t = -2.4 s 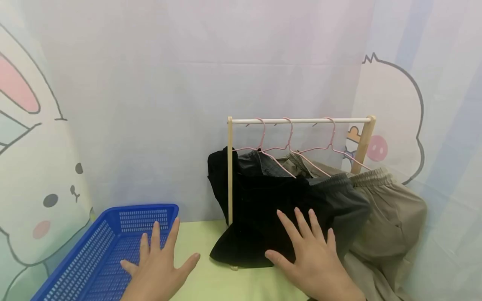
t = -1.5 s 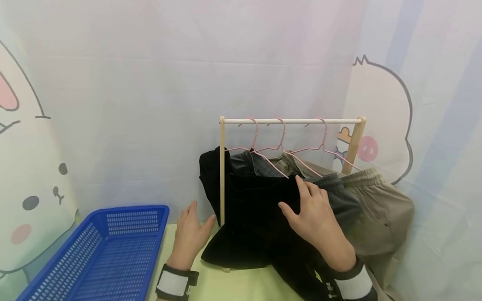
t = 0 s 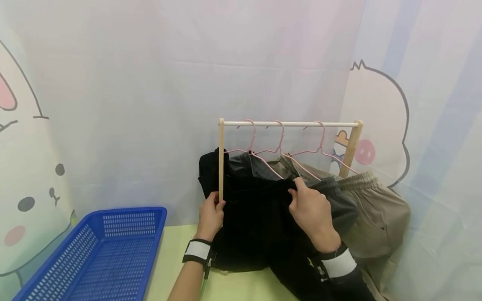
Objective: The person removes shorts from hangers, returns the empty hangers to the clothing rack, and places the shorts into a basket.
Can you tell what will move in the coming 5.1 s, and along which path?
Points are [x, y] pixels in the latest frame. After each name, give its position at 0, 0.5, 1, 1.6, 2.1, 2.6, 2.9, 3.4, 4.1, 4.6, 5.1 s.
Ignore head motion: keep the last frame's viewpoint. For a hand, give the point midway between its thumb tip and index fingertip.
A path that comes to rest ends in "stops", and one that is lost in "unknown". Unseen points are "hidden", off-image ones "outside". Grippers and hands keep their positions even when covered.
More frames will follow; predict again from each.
black shorts: [258, 222] [264, 218] [275, 223] [292, 233] [309, 243] [305, 244] [284, 244] [254, 254] [231, 263] stops
pink wire hanger: [251, 156] [260, 147] [277, 152] [295, 160] [317, 164] [304, 167] [282, 170] [246, 185] [226, 200] stops
left hand: [227, 197] [227, 197] [227, 198] [227, 197] [225, 196] [205, 173] [205, 171] [189, 194] [170, 219] [171, 219] [176, 221]
right hand: [294, 188] [308, 182] [329, 190] [360, 207] [391, 218] [385, 215] [354, 209] [311, 211] [282, 211] [282, 205] [285, 204]

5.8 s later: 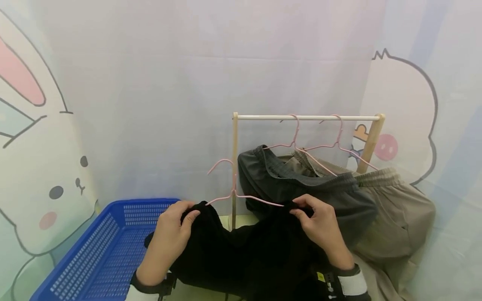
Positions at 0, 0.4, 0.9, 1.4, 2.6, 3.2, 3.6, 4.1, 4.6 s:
black shorts: [241, 263] [240, 263] [240, 262] [233, 261] [236, 259] [235, 257] [223, 262] stops
pink wire hanger: [233, 200] [227, 204] [228, 205] [231, 208] [228, 210] [226, 213] [216, 206] [220, 209] [229, 215]
left hand: [203, 209] [212, 207] [215, 207] [217, 209] [211, 208] [209, 208] [202, 204] [205, 207] [213, 211]
right hand: [294, 208] [289, 210] [286, 208] [268, 212] [287, 219] [299, 219] [309, 223] [302, 212] [272, 212]

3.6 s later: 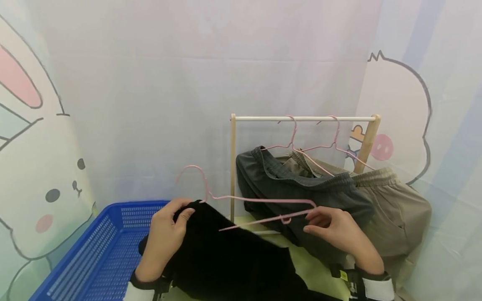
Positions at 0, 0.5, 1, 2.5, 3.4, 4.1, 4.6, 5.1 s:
black shorts: [222, 263] [220, 263] [222, 266] [224, 268] [228, 269] [241, 272] [253, 277] [249, 277]
pink wire hanger: [215, 207] [219, 210] [227, 216] [259, 212] [301, 205] [308, 199] [303, 200] [304, 199]
left hand: [200, 206] [203, 209] [211, 212] [208, 216] [196, 217] [228, 231] [248, 252] [240, 243]
right hand: [307, 223] [300, 212] [271, 213] [288, 212] [332, 210] [338, 205] [333, 206] [333, 206]

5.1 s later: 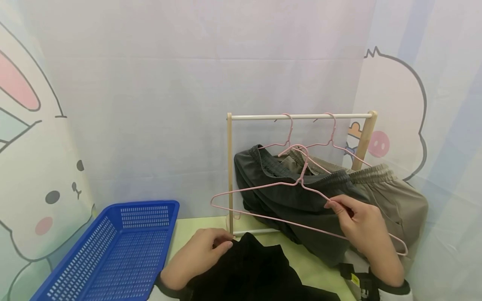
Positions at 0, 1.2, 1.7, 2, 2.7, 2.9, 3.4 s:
pink wire hanger: [301, 197] [310, 171] [271, 151] [263, 158] [265, 160] [264, 160] [259, 158]
left hand: [238, 242] [230, 190] [235, 186] [235, 187] [234, 187] [230, 186] unknown
right hand: [329, 204] [346, 176] [300, 154] [292, 160] [292, 165] [294, 164] unknown

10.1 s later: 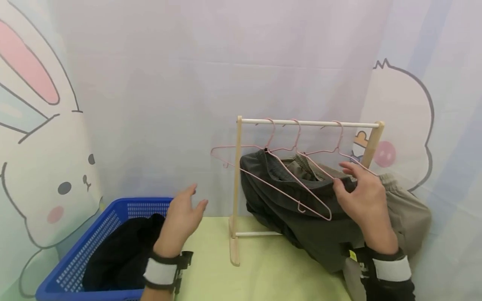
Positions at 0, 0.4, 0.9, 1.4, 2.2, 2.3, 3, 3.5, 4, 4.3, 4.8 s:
dark gray shorts: [305, 209] [305, 209] [303, 208] [302, 206] [316, 216] [317, 221] [323, 253] [327, 267] [331, 274] [325, 272] [300, 246]
pink wire hanger: [295, 155] [295, 155] [295, 154] [298, 151] [322, 161] [322, 167] [335, 211] [344, 229] [349, 236] [339, 233] [292, 199]
left hand: [205, 192] [236, 188] [241, 183] [242, 186] [242, 186] [241, 185] [241, 185] [242, 185] [242, 185] [237, 184] [231, 185]
right hand: [338, 172] [339, 179] [339, 187] [343, 184] [375, 206] [376, 212] [390, 256] [407, 289] [416, 294] [414, 283] [359, 226]

